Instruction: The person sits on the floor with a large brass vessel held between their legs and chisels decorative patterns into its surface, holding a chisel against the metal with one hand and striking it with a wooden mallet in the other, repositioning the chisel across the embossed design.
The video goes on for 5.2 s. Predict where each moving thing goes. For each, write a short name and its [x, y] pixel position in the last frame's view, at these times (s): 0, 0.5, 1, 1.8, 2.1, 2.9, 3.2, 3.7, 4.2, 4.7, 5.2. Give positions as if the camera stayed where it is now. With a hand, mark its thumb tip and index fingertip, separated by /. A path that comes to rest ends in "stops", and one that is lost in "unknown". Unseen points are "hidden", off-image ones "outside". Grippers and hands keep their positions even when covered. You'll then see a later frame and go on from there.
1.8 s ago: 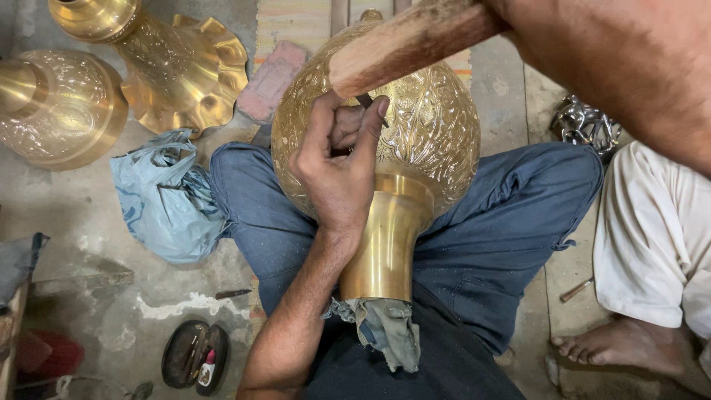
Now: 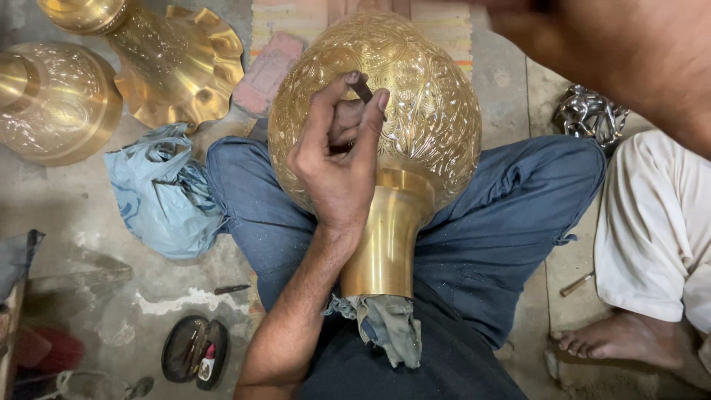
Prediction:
wooden stick mallet: [455, 2] [446, 22] [437, 41] [445, 22] [447, 17] [416, 34] [424, 40] [438, 50] [436, 47] [434, 43] [426, 36]

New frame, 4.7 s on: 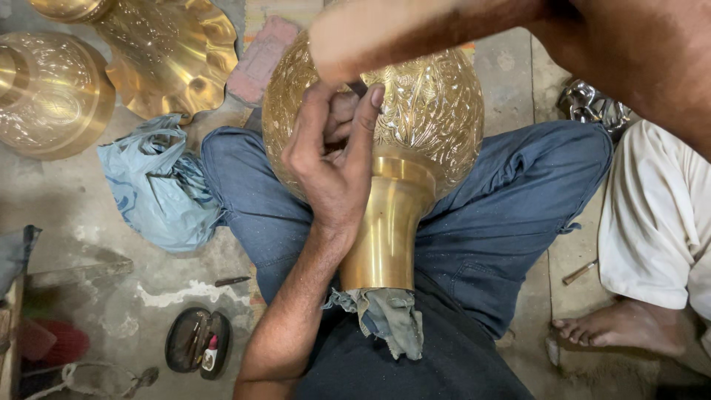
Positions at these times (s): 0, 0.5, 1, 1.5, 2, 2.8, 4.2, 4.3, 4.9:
small dark metal chisel: [361, 90] [360, 90] [366, 97] [365, 94] [364, 92] [365, 99] [364, 100] [359, 99] [323, 88]
wooden stick mallet: [433, 24] [424, 16] [442, 40] [425, 29] [451, 31] [430, 32] [442, 39] [417, 34] [410, 58]
left hand: [375, 98]/[351, 77] [373, 99]/[344, 74] [375, 100]/[349, 80] [373, 102]/[342, 72] [376, 100]/[348, 76] [373, 106]/[343, 79] [373, 103]/[346, 86] [373, 103]/[348, 90] [336, 100]/[311, 77]
right hand: [524, 18]/[530, 12] [509, 20]/[524, 15] [526, 19]/[537, 18] [521, 21]/[533, 14] [531, 16]/[546, 12] [522, 27]/[522, 26] [507, 29]/[524, 18] [504, 31]/[518, 16] [412, 104]/[444, 53]

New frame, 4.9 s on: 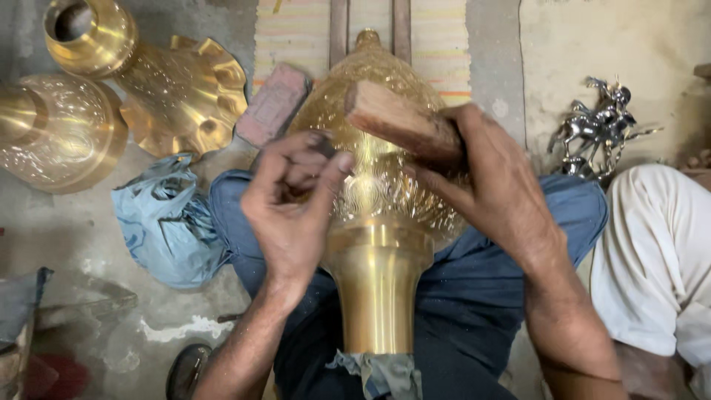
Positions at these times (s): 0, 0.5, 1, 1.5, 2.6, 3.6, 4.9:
small dark metal chisel: [330, 152] [373, 157] [375, 157] [375, 154] [376, 154] [380, 159] [382, 168]
wooden stick mallet: [411, 124] [442, 96] [439, 33] [421, 72] [438, 48] [447, 98] [450, 107]
left hand: [342, 163]/[319, 142] [388, 172]/[367, 147] [386, 170]/[363, 146] [387, 166]/[367, 146] [386, 167]/[367, 143] [390, 168]/[371, 144] [394, 171]/[377, 152]
right hand: [413, 164]/[443, 122] [463, 115]/[453, 63] [461, 72]/[465, 28] [467, 78]/[464, 32] [481, 89]/[491, 52] [491, 97]/[492, 57] [488, 98]/[491, 53]

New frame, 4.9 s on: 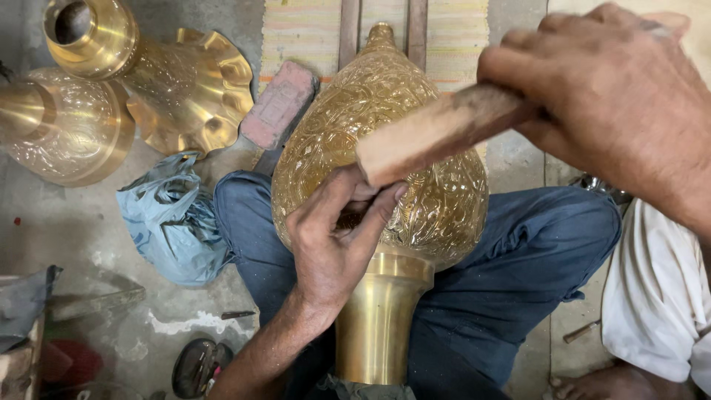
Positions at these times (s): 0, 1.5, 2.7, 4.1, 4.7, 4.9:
small dark metal chisel: [384, 188] [387, 178] [388, 184] [388, 186] [393, 178] [396, 176]
wooden stick mallet: [461, 124] [471, 92] [467, 137] [479, 148] [469, 166] [502, 141]
left hand: [397, 191]/[380, 171] [395, 193]/[377, 168] [396, 196]/[377, 168] [396, 199]/[389, 168] [394, 198]/[392, 162] [395, 198]/[396, 162]
right hand: [503, 117]/[508, 70] [497, 127]/[500, 87] [518, 136]/[517, 98] [514, 150]/[519, 120] [489, 172]/[494, 139] [481, 153]/[502, 130]

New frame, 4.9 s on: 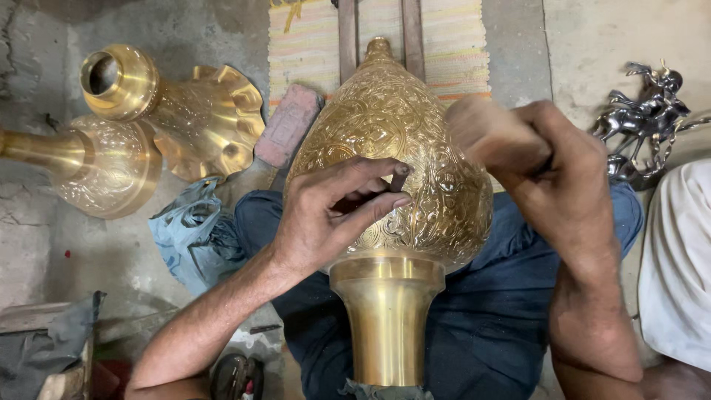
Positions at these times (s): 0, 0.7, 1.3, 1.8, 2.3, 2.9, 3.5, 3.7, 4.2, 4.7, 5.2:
small dark metal chisel: [398, 181] [398, 186] [399, 185] [398, 196] [396, 193] [402, 192] [400, 194] [403, 187] stops
wooden stick mallet: [500, 137] [522, 142] [494, 153] [479, 164] [479, 162] [524, 124] [481, 164] [593, 88] [575, 96] [621, 130] [554, 143]
left hand: [400, 203]/[397, 168] [400, 211]/[398, 177] [399, 207]/[401, 173] [401, 212]/[395, 184] [398, 207]/[400, 173] stops
right hand: [480, 151]/[499, 126] [514, 153]/[528, 121] [510, 152]/[528, 123] [515, 166]/[521, 137] [506, 158]/[515, 135] [501, 152]/[520, 127] [508, 164]/[517, 140] [506, 154]/[516, 137] [518, 156]/[538, 135] [529, 130]/[542, 136] [520, 150]/[528, 146]

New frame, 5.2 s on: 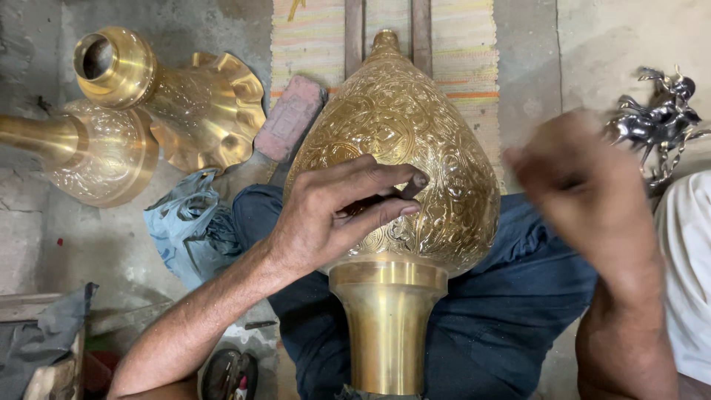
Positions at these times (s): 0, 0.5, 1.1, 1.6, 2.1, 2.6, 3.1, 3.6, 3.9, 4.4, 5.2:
small dark metal chisel: [412, 189] [413, 189] [409, 196] [413, 194] [372, 162] [375, 160] [379, 155] [380, 155] [384, 160] [387, 159] [391, 154]
wooden stick mallet: [567, 150] [636, 136] [494, 184] [504, 193] [517, 172] [470, 117] [441, 71] [439, 31] [452, 94] [454, 93] [481, 10]
left hand: [406, 213]/[408, 175] [405, 213]/[411, 173] [404, 214]/[416, 174] [402, 214]/[416, 177] [375, 179]/[381, 157] [386, 177]/[370, 153] [394, 174]/[376, 149] [395, 175]/[377, 148] [396, 176]/[381, 144] [400, 174]/[380, 145] [403, 175]/[390, 141]
right hand: [531, 156]/[540, 152] [516, 168]/[536, 171] [526, 189]/[534, 157] [515, 191]/[533, 177] [520, 171]/[534, 160] [497, 125]/[494, 95] [483, 74]/[474, 37] [477, 92]/[484, 69] [486, 98]/[475, 62] [489, 92]/[486, 57] [494, 94]/[494, 80]

